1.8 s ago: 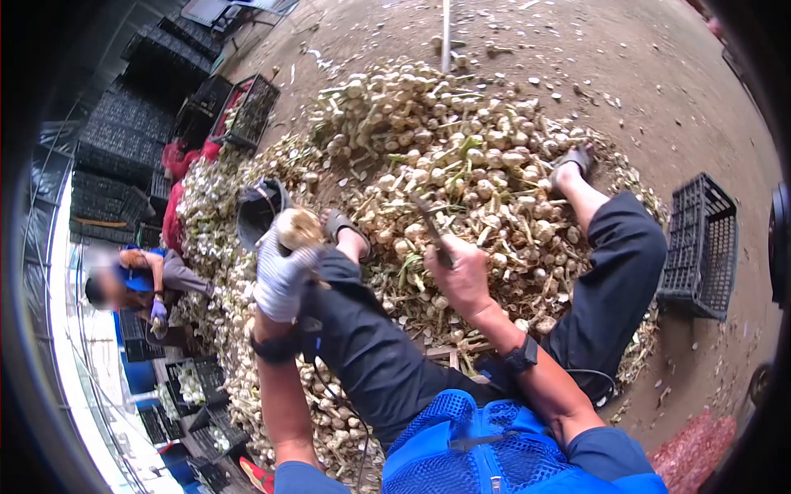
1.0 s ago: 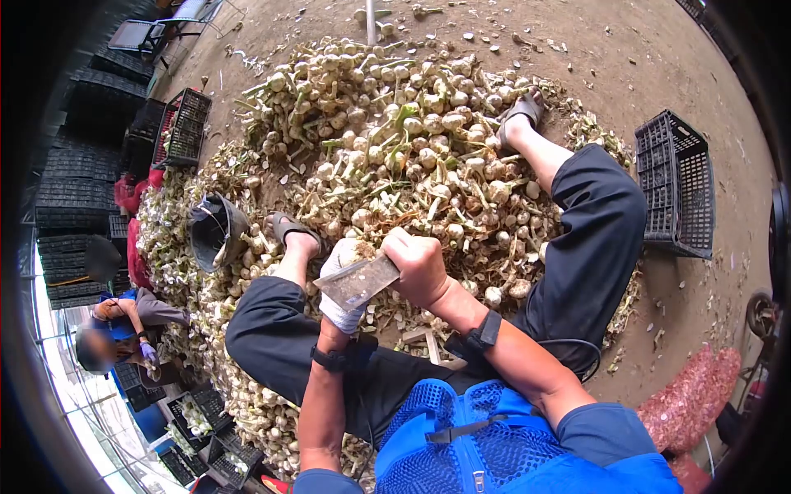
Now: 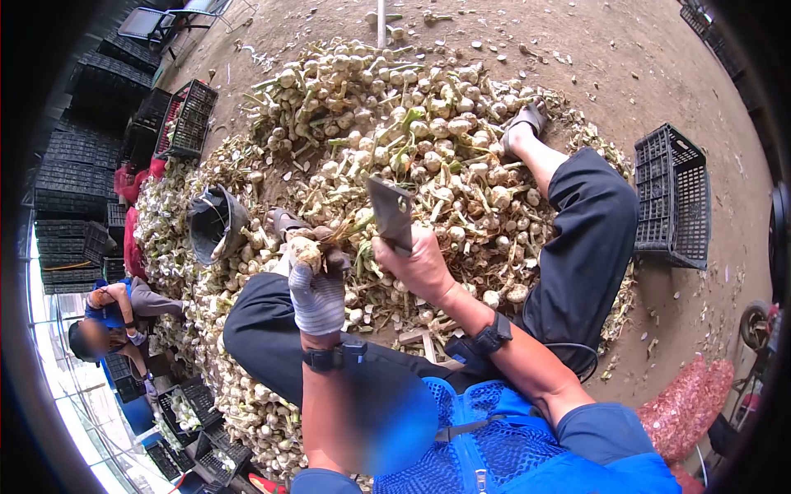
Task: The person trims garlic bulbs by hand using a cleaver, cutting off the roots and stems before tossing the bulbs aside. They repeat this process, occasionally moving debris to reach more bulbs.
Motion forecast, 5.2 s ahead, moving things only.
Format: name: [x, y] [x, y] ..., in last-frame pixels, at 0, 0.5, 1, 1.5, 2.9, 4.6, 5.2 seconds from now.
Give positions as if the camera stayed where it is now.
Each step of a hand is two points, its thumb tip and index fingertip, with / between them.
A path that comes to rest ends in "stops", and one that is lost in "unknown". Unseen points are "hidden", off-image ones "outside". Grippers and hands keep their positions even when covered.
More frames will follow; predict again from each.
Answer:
steel cleaver: [393, 216] [410, 223] [413, 222] [409, 218] [368, 272] [418, 210] [432, 200]
garlic bulb with stem: [305, 249] [160, 341] hidden hidden hidden hidden hidden
left hand: [302, 263]/[305, 234] [166, 353]/[163, 327] [346, 241]/[341, 240] [340, 227]/[337, 230] [373, 273]/[368, 256] [301, 208]/[293, 205] [359, 231]/[347, 212]
right hand: [378, 244]/[383, 249] [399, 251]/[401, 256] [401, 247]/[405, 251] [400, 244]/[405, 252] [385, 251]/[392, 245] [404, 238]/[407, 244] [419, 222]/[420, 232]

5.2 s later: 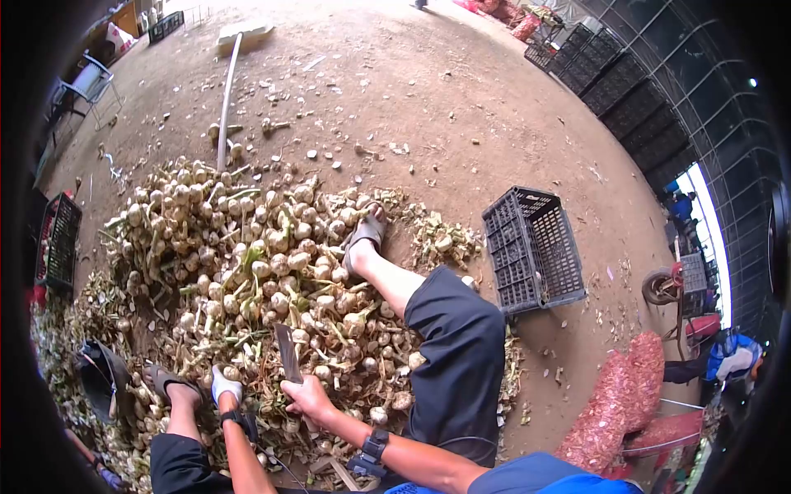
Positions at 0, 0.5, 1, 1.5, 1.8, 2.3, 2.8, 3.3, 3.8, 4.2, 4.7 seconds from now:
steel cleaver: [288, 356] [259, 397] [255, 453] [261, 431] [273, 426] [273, 394] [267, 393] [284, 368] [291, 365] [270, 365] [254, 441]
garlic bulb with stem: [231, 373] [232, 416] [237, 436] [241, 419] [251, 415] [238, 446] [208, 455] hidden hidden hidden hidden
garlic bulb with stem: hidden hidden hidden hidden hidden hidden hidden hidden [246, 403] [230, 384] [237, 416]
left hand: [233, 382]/[216, 364] [248, 420]/[237, 396] [259, 446]/[243, 427] [271, 425]/[250, 411] [280, 425]/[259, 413] [267, 449]/[231, 422] [224, 453]/[206, 434] unknown
right hand: [282, 380]/[287, 389] [269, 407]/[281, 398] [270, 441]/[276, 434] [273, 414]/[276, 411] [274, 419]/[285, 410] [267, 419]/[271, 427] [261, 426]/[268, 435] [283, 395]/[287, 400] [286, 389]/[292, 394] [280, 386]/[288, 390] [270, 432]/[276, 426]

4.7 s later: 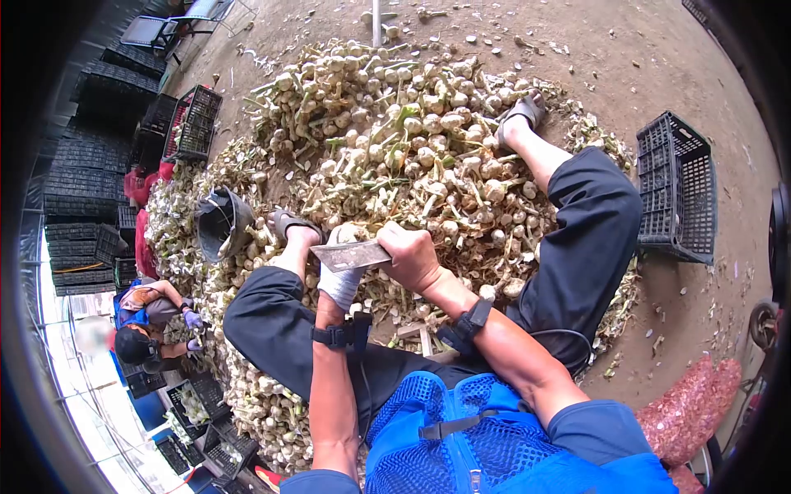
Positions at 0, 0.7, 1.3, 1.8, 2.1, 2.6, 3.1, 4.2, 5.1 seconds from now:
steel cleaver: [355, 254] [371, 243] [424, 226] [421, 191] [391, 208] [423, 201] [436, 200] [372, 249] [418, 191]
garlic bulb with stem: [349, 235] [355, 232] [365, 241] [335, 233] [333, 235] [181, 323] hidden hidden hidden
garlic bulb with stem: hidden hidden hidden hidden hidden hidden hidden [368, 233] [352, 229]
left hand: [369, 250]/[356, 233] [382, 246]/[367, 232] [385, 247]/[371, 230] [351, 238]/[343, 218] [348, 240]/[344, 220] [211, 294]/[218, 277] [413, 278]/[393, 283] [389, 251]/[376, 234] [376, 242]/[354, 210]
right hand: [375, 249]/[384, 245] [382, 240]/[395, 234] [415, 227]/[423, 227] [396, 220]/[397, 226] [383, 232]/[384, 231] [408, 225]/[410, 232] [418, 218]/[419, 224] [383, 247]/[393, 242] [395, 218]/[395, 225]

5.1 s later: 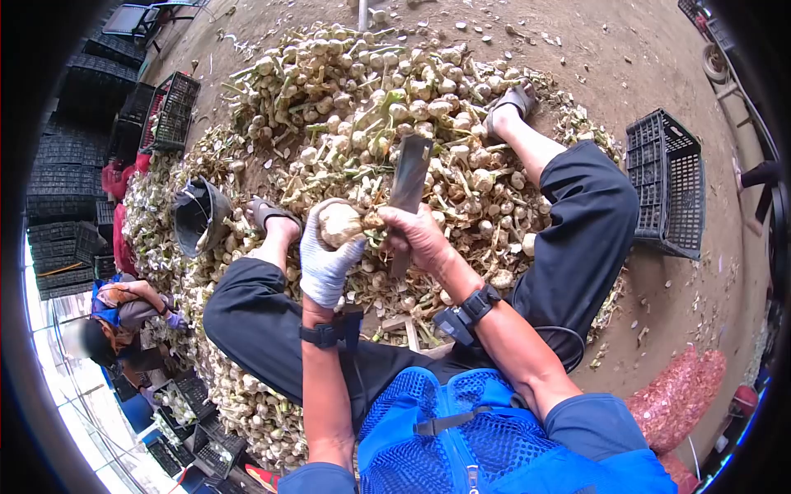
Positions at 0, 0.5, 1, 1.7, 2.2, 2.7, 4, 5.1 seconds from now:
steel cleaver: [409, 182] [373, 221] [400, 199] [403, 196] [419, 171] [425, 165] [436, 188] [352, 251]
garlic bulb with stem: [339, 224] [302, 224] hidden hidden hidden hidden hidden hidden
garlic bulb with stem: hidden hidden hidden hidden [343, 190] [385, 207] [338, 231] [336, 231]
left hand: [365, 238]/[340, 203] [298, 236]/[305, 203] [241, 211]/[242, 205] [319, 210]/[307, 217] [328, 192]/[334, 186] [368, 225]/[332, 219] [364, 241]/[344, 215] [357, 248]/[353, 228]
right hand: [384, 210]/[384, 218] [381, 247]/[383, 245] [388, 225]/[392, 229] [391, 218]/[395, 228] [393, 187]/[394, 199] [400, 185]/[397, 201] [434, 200]/[436, 205] [366, 242]/[378, 230]

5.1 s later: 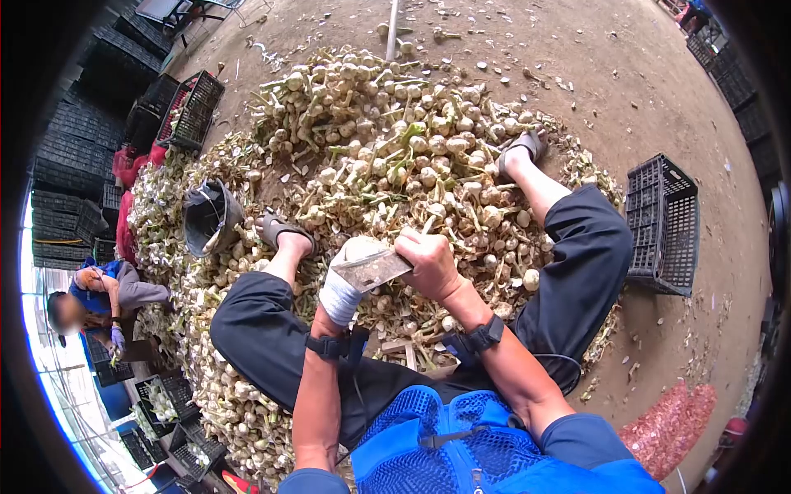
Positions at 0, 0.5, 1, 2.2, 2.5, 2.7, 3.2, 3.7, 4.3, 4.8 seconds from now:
steel cleaver: [374, 269] [419, 218] [427, 208] [406, 228] [416, 224] [410, 224] [398, 211] [368, 250] [379, 256] [404, 221]
garlic bulb with stem: [362, 249] [370, 246] [322, 241] hidden hidden hidden hidden hidden hidden hidden
garlic bulb with stem: hidden hidden hidden hidden hidden hidden [338, 204] [362, 231] [364, 242] [353, 231]
left hand: [381, 266]/[377, 249] [387, 255]/[380, 235] [327, 253]/[328, 223] [294, 201]/[282, 189] [312, 214]/[309, 212] [314, 216]/[310, 210] [335, 217]/[336, 201] [382, 256]/[372, 229] [377, 267]/[373, 248] [368, 245]/[367, 223]
right hand: [388, 262]/[401, 252] [405, 243]/[407, 252] [399, 239]/[397, 245] [393, 255]/[396, 261] [402, 248]/[403, 258] [398, 245]/[400, 255] [400, 229]/[404, 243] [393, 247]/[404, 245] [399, 247]/[402, 247] [389, 243]/[388, 252]

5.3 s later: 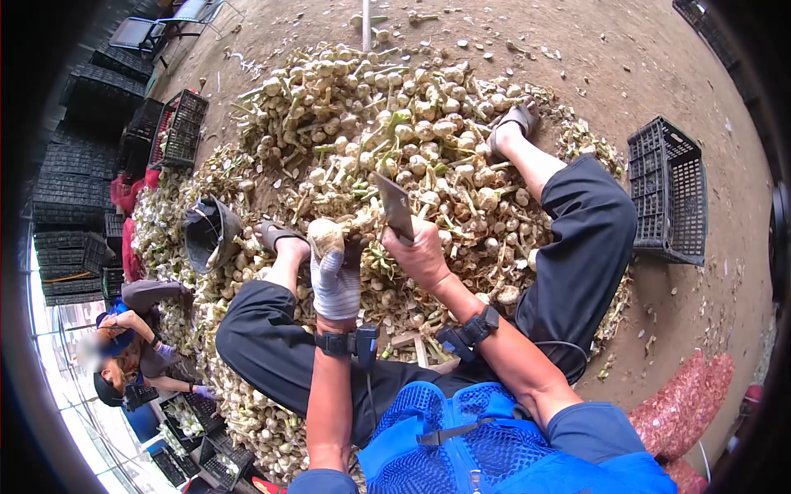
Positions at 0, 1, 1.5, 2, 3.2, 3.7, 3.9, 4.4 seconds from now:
steel cleaver: [395, 209] [425, 211] [415, 211] [393, 200] [433, 197] [408, 200] [386, 220] [417, 218]
garlic bulb with stem: hidden hidden [367, 244] [371, 249] [362, 250] [314, 256] [312, 256] hidden
left hand: [337, 251]/[334, 225] [379, 255]/[364, 263] [347, 263]/[340, 253] [391, 264]/[366, 237] [386, 260]/[369, 240] [336, 268]/[328, 238] [317, 266]/[314, 240] [184, 318]/[194, 287]
right hand: [386, 231]/[391, 233] [411, 235]/[415, 241] [397, 225]/[400, 234] [379, 229]/[385, 246] [425, 223]/[425, 229] [385, 232]/[385, 241] [374, 248]/[374, 246] [407, 242]/[410, 248]

